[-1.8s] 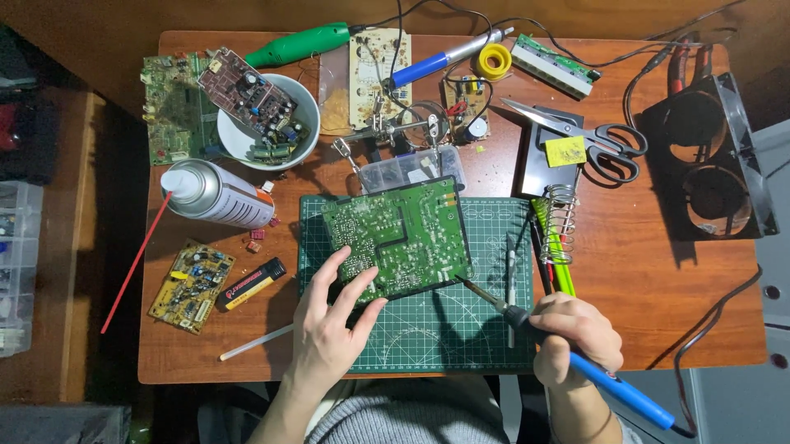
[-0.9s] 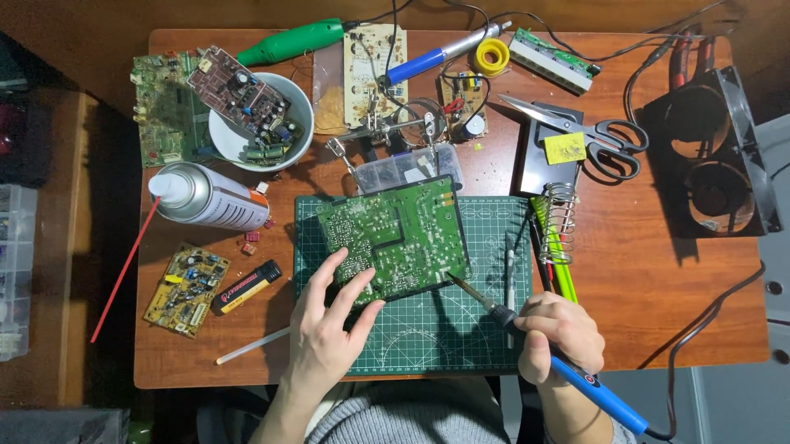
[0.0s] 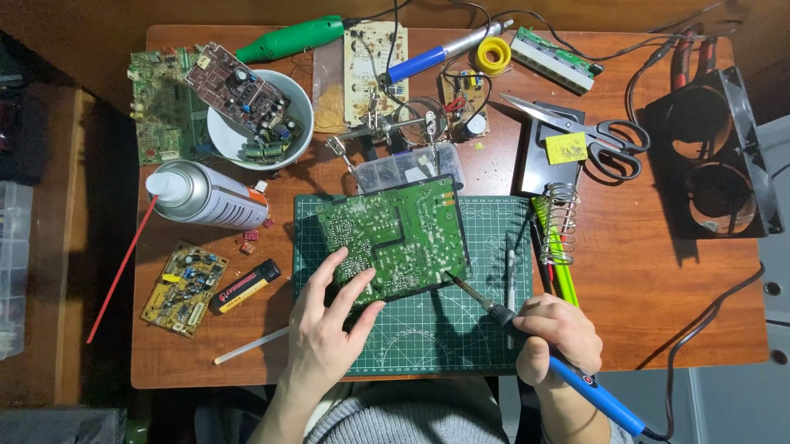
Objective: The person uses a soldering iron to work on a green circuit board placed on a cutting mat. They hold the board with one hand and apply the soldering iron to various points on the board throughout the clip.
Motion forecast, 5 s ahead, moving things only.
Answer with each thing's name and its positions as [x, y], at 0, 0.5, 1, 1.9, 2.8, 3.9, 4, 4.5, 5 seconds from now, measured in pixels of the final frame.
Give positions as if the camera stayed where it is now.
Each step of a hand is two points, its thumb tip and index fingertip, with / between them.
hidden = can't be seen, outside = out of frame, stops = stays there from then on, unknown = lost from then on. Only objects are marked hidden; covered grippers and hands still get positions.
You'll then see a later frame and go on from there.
blue-handled soldering iron with black grip: [544, 354] [547, 356] [545, 352] [547, 348] [550, 347] [560, 352] stops
right hand: [535, 341]/[518, 325] [537, 348]/[519, 326] [535, 336]/[520, 326] [528, 325]/[521, 320] [540, 333]/[523, 319] [555, 338]/[534, 327] [554, 337]/[533, 326] [558, 338]/[538, 327] [548, 329]/[533, 325]

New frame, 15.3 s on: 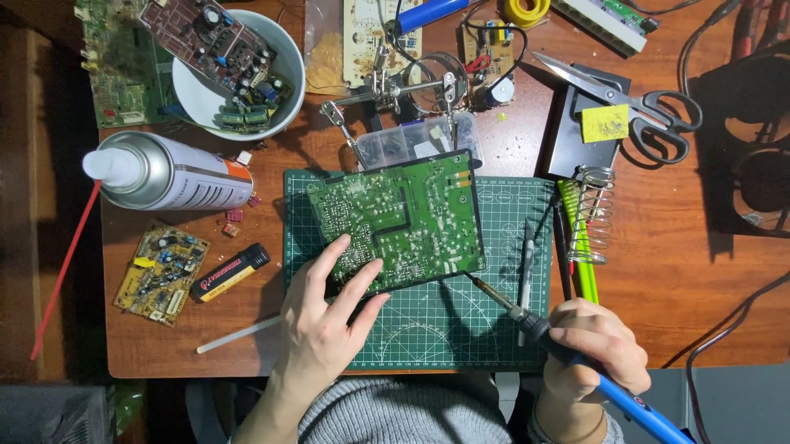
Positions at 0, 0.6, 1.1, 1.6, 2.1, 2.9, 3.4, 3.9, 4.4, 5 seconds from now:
blue-handled soldering iron with black grip: [580, 364] [554, 369] [546, 363] [571, 375] [567, 382] [588, 372] [583, 366] [571, 366] [557, 368] [546, 377]
left hand: [386, 292]/[377, 262] [385, 292]/[382, 271] [381, 292]/[382, 279] [378, 289]/[369, 268] [372, 286]/[365, 274] [376, 289]/[367, 269] [382, 291]/[373, 267] [376, 290]/[373, 273] [379, 291]/[376, 278] [346, 264]/[342, 242]
right hand: [584, 376]/[560, 336] [533, 379]/[519, 341] [521, 379]/[514, 337] [571, 356]/[547, 347] [549, 371]/[531, 365] [571, 349]/[547, 347] [562, 345]/[537, 339] [545, 344]/[530, 339] [546, 353]/[521, 340] [524, 360]/[507, 349]

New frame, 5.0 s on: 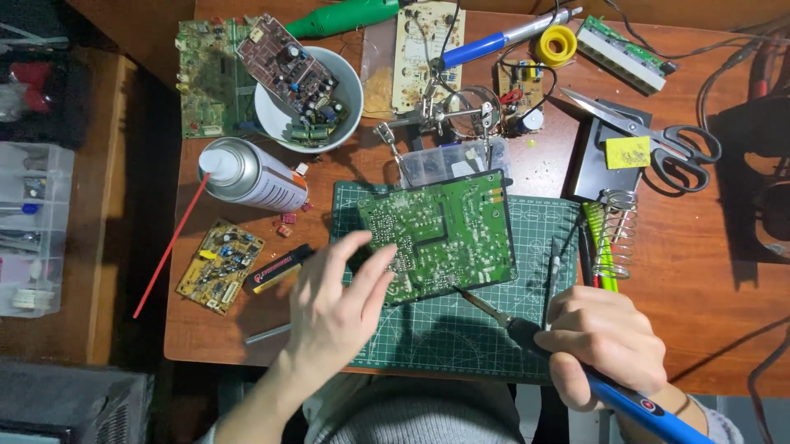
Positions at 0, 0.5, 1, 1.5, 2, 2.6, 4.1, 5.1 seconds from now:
blue-handled soldering iron with black grip: [578, 370] [563, 351] [544, 348] [556, 355] [551, 356] [549, 353] [579, 371] [523, 339]
large green circuit board with black edge: [437, 239] [443, 237] [452, 241] stops
left hand: [389, 268]/[389, 246] [417, 235]/[417, 197] [432, 239]/[416, 194] [416, 219]/[410, 191] [402, 212]/[409, 195] [402, 212]/[407, 196] [409, 218]/[403, 197] [414, 226]/[408, 207]
right hand: [558, 351]/[540, 347] [552, 357]/[534, 339] [533, 357]/[515, 336] [533, 345]/[517, 339] [531, 348]/[515, 339] [529, 347]/[513, 335] [559, 348]/[537, 353] [505, 331]/[490, 317]

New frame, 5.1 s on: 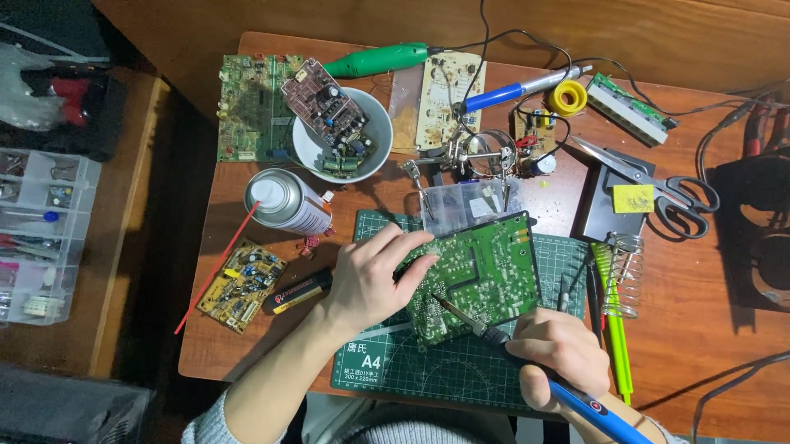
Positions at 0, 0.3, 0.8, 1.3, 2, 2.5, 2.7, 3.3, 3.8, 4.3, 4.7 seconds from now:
right hand: [526, 366]/[509, 350] [521, 365]/[506, 347] [525, 374]/[508, 353] [527, 386]/[509, 356] [525, 391]/[506, 362] [528, 386]/[509, 366] [531, 386]/[512, 364] [528, 383]/[510, 361] stops

